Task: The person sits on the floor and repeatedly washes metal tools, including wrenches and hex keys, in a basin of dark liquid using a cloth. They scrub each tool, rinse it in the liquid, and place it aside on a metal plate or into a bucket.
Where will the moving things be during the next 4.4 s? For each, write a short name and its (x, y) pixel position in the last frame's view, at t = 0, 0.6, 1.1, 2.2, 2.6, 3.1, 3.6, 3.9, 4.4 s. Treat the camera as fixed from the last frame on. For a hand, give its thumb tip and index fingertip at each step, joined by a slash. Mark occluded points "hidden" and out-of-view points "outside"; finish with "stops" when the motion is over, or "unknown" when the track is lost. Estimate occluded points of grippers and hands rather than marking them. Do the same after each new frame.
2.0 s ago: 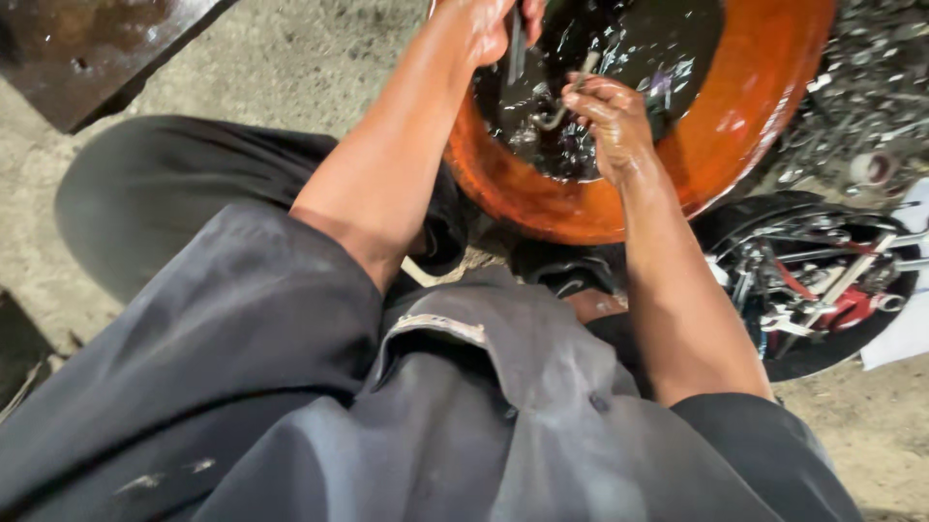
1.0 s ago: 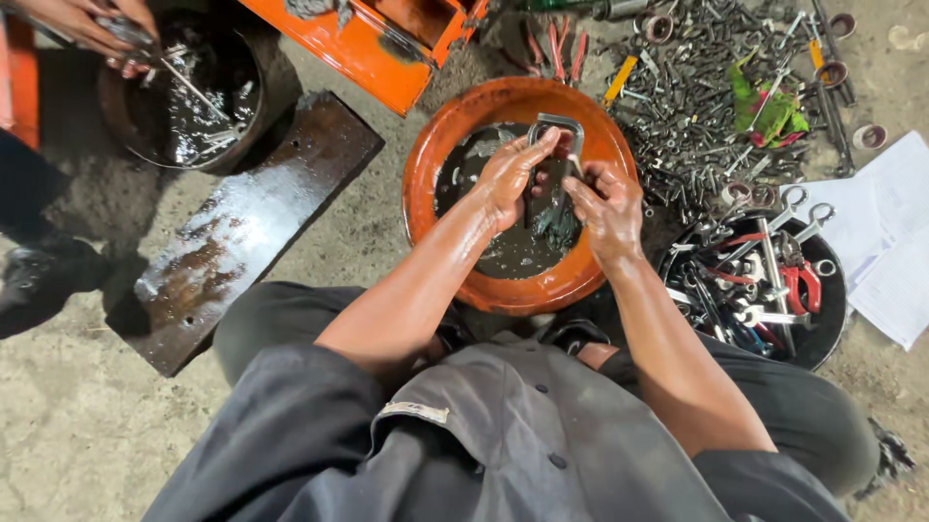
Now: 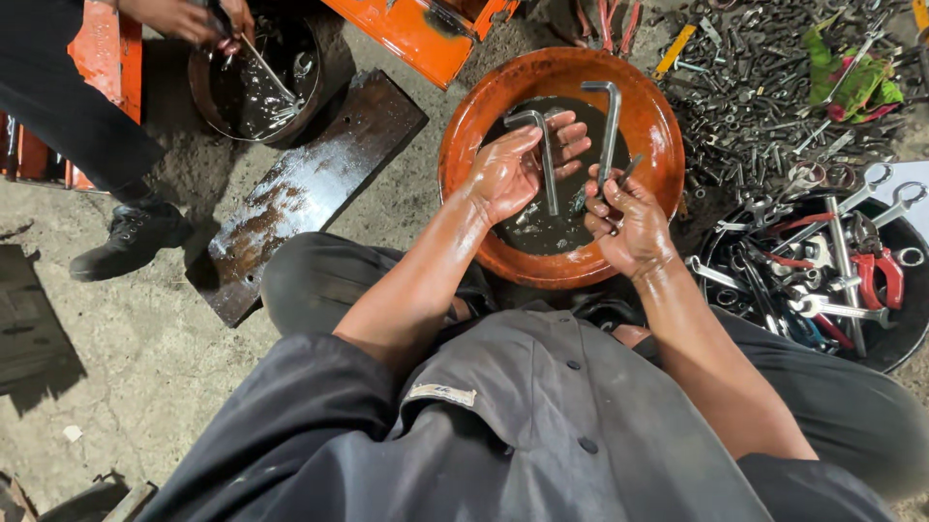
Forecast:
large hex key: (610, 130) (592, 142) (584, 143) (613, 176) (608, 176) (589, 184) (596, 179) (592, 180) (585, 180)
small hex key: (627, 174) (616, 176) (609, 180) (589, 190) (584, 185) (605, 200) stops
left hand: (535, 125)/(568, 115) (552, 137)/(557, 130) (557, 141)/(555, 128) (541, 139)/(550, 115) (543, 149)/(553, 124) (543, 152)/(552, 131) (543, 161)/(547, 139) (546, 166)/(548, 139) (565, 197)/(562, 172)
right hand: (606, 183)/(598, 174) (598, 184)/(587, 177) (591, 190)/(590, 185) (579, 208)/(591, 191) (583, 194)/(572, 201) (563, 204)/(558, 207) (570, 200)/(564, 204) stops

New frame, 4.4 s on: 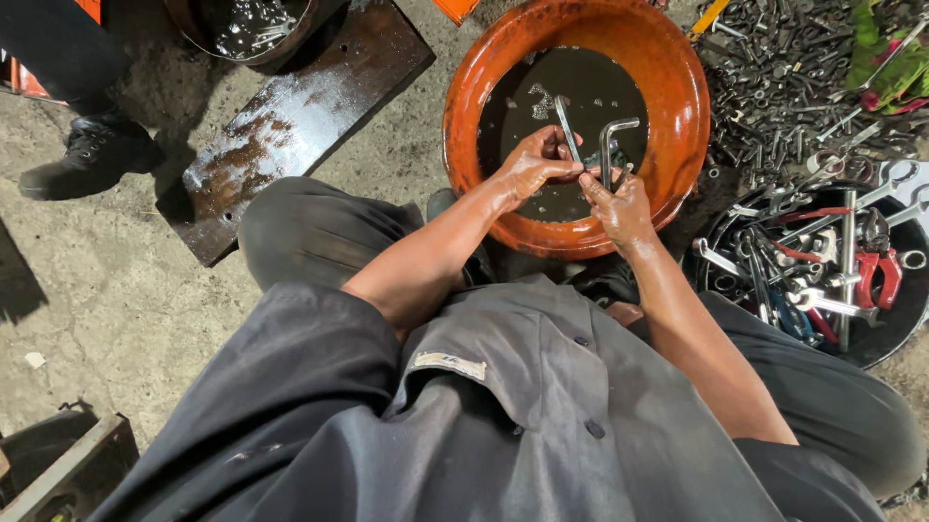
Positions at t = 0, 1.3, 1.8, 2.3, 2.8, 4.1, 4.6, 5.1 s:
large hex key: (605, 152) (565, 163) (564, 153) (564, 145) (555, 153) (604, 122) (608, 117) (599, 119)
medium hex key: (568, 130) (521, 143) (512, 139) (508, 141) (513, 138) (513, 128) (523, 140) (525, 144)
small hex key: (626, 174) (611, 175) (609, 172) (616, 173) (615, 178) (647, 170) (649, 173) (624, 173)
left hand: (581, 168)/(581, 140) (556, 130)/(551, 118) (535, 119)/(530, 109) (530, 118)/(532, 117) (536, 116)/(538, 114) (541, 88)/(556, 86) stops
right hand: (583, 178)/(584, 179) (575, 187)/(567, 176) (579, 179)/(566, 169) (580, 178)/(570, 164) (564, 192)/(568, 162) (599, 165)/(602, 156) (599, 165)/(606, 156) (590, 167)/(600, 159)

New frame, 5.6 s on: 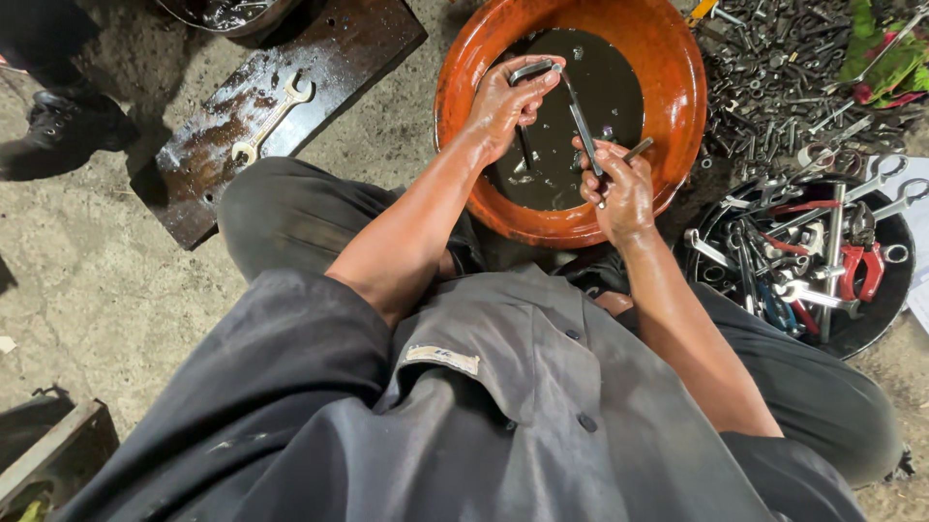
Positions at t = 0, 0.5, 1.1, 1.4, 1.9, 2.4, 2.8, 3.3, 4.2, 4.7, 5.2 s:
large hex key: (579, 122) (564, 127) (582, 104) (578, 103) (586, 98) (594, 98) (582, 108) (573, 108) (563, 110) (567, 114) (588, 93)
medium hex key: (520, 123) (511, 108) (515, 142) (513, 149) (509, 150) (515, 146) (512, 142) (529, 147) (527, 145) (526, 147) (536, 142)
small hex key: (634, 152) (628, 145) (640, 138) (639, 137) (643, 137) (645, 142) (634, 143) (609, 147) (606, 151) (606, 145) (628, 133)
left hand: (558, 77)/(560, 67) (543, 68)/(547, 64) (529, 69)/(535, 84) (527, 73)/(529, 92) (528, 73)/(529, 97) (527, 83)/(540, 82) (532, 76)/(534, 82) (556, 99)/(567, 87) (555, 91)/(566, 86) (554, 86)/(563, 84) (568, 90)/(582, 64)
right hand: (599, 150)/(579, 144) (596, 151)/(589, 141) (627, 130)/(596, 135) (627, 128)/(595, 132) (637, 125)/(598, 140) (638, 130)/(602, 150) (621, 135)/(591, 162) (597, 142)/(579, 176) (577, 156)/(568, 134) (584, 152)/(566, 135) (600, 140)/(586, 114)

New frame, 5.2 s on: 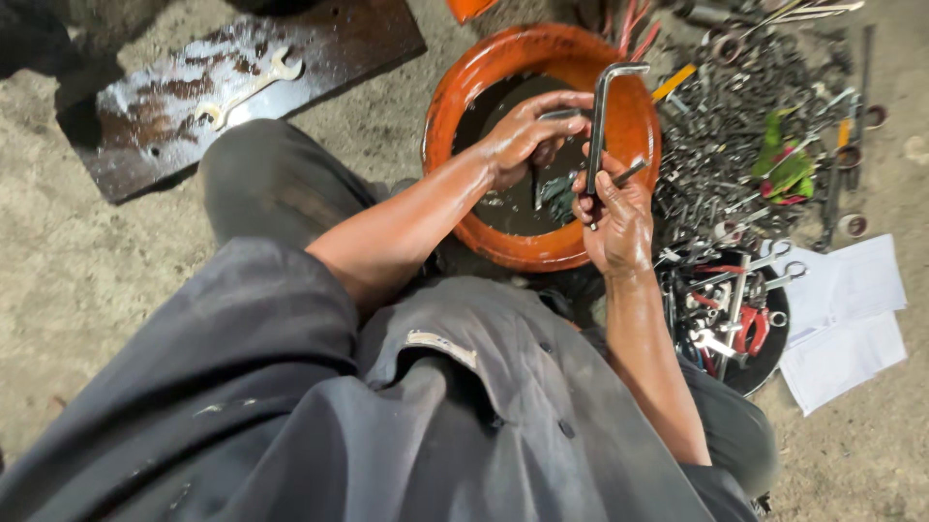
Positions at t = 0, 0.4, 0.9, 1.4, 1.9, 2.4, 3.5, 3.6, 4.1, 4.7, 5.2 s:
large hex key: (597, 130) (622, 95) (636, 94) (645, 96) (647, 97) (634, 113) (559, 147) (551, 154) (664, 210) hidden hidden
medium hex key: (537, 167) (556, 161) (567, 154) (579, 155) (581, 161) (582, 134) (563, 137) (558, 144) hidden hidden hidden
small hex key: (627, 173) (648, 157) (668, 161) (681, 159) (680, 167) (649, 176) hidden hidden hidden hidden hidden
left hand: (577, 124)/(590, 104) (613, 116)/(621, 107) (630, 104)/(643, 98) (635, 99)/(652, 92) (634, 101)/(658, 94) (636, 107)/(651, 96) (561, 168)/(585, 131) (564, 173)/(583, 137) (545, 143)/(548, 131) (507, 174)/(509, 164) (520, 166)/(522, 162)
right hand: (603, 174)/(590, 149) (620, 152)/(618, 129) (637, 157)/(631, 134) (656, 155)/(646, 131) (642, 160)/(646, 129) (600, 177)/(620, 157) (564, 197)/(563, 173) (538, 200)/(542, 178) (649, 223)/(653, 217) (710, 235)/(713, 235) (668, 238)/(676, 234)

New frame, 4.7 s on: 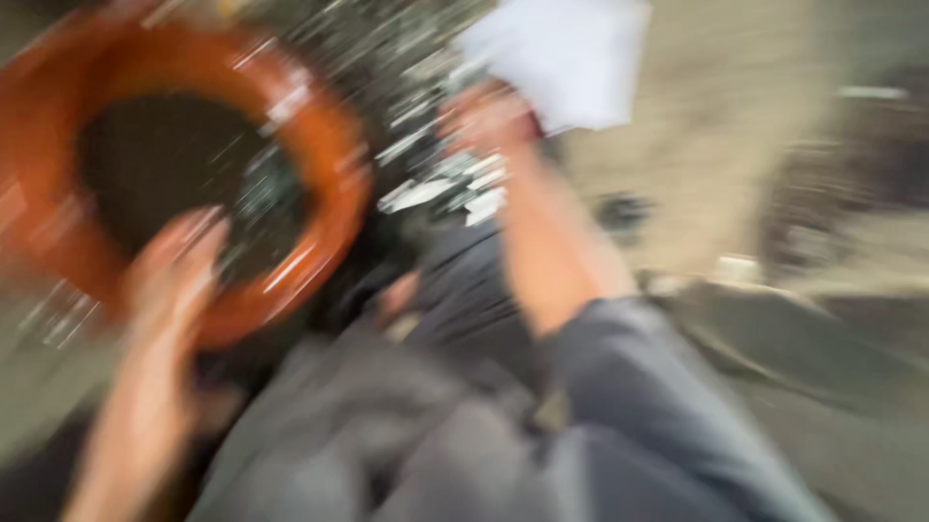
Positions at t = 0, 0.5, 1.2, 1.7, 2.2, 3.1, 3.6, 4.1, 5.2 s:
dark green cloth: (269, 188) (269, 188) (269, 188) (273, 147) (292, 88) (301, 131) stops
bunch of small wrenches and keys: hidden hidden hidden hidden hidden (272, 175) (304, 106) (292, 88) (311, 229)
left hand: (220, 226)/(217, 211) (228, 201)/(232, 191) (229, 160)/(230, 163) (244, 194)/(217, 162) (254, 205)/(241, 181) (230, 158)/(245, 163) (205, 138)/(199, 109) (235, 179)/(229, 154) (288, 216)/(301, 210)
right hand: (465, 91)/(470, 86) (445, 115)/(450, 104) (466, 53)/(462, 47) (307, 167)/(306, 138) (336, 89)/(286, 57) (300, 178)/(285, 150) (303, 129)/(299, 125) (288, 113)/(278, 107) (339, 230)/(326, 211)

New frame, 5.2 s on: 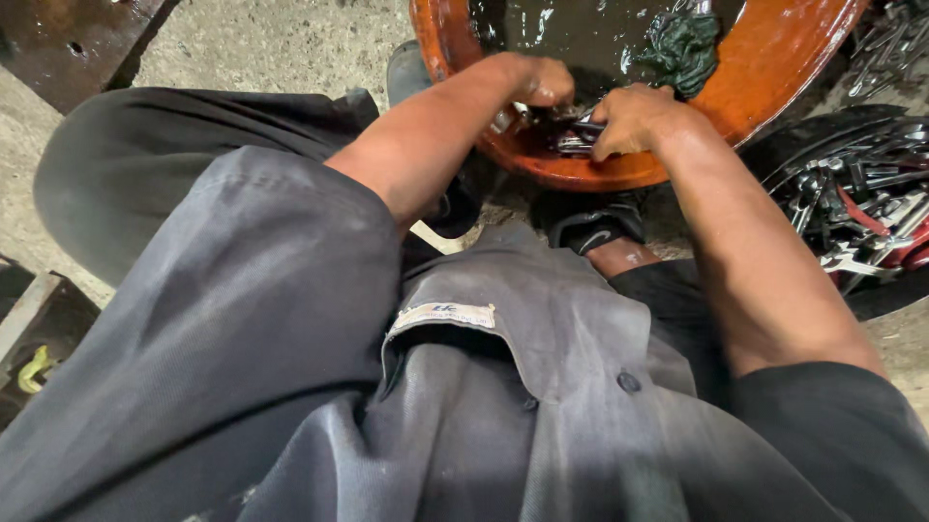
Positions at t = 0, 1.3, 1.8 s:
bunch of small wrenches and keys: (578, 133) (632, 52) (637, 60)
left hand: (558, 99)/(566, 102) (603, 24)/(618, 16) (614, 16)/(622, 22)
right hand: (603, 159)/(602, 129) (616, 64)/(612, 53) (624, 72)/(617, 56)

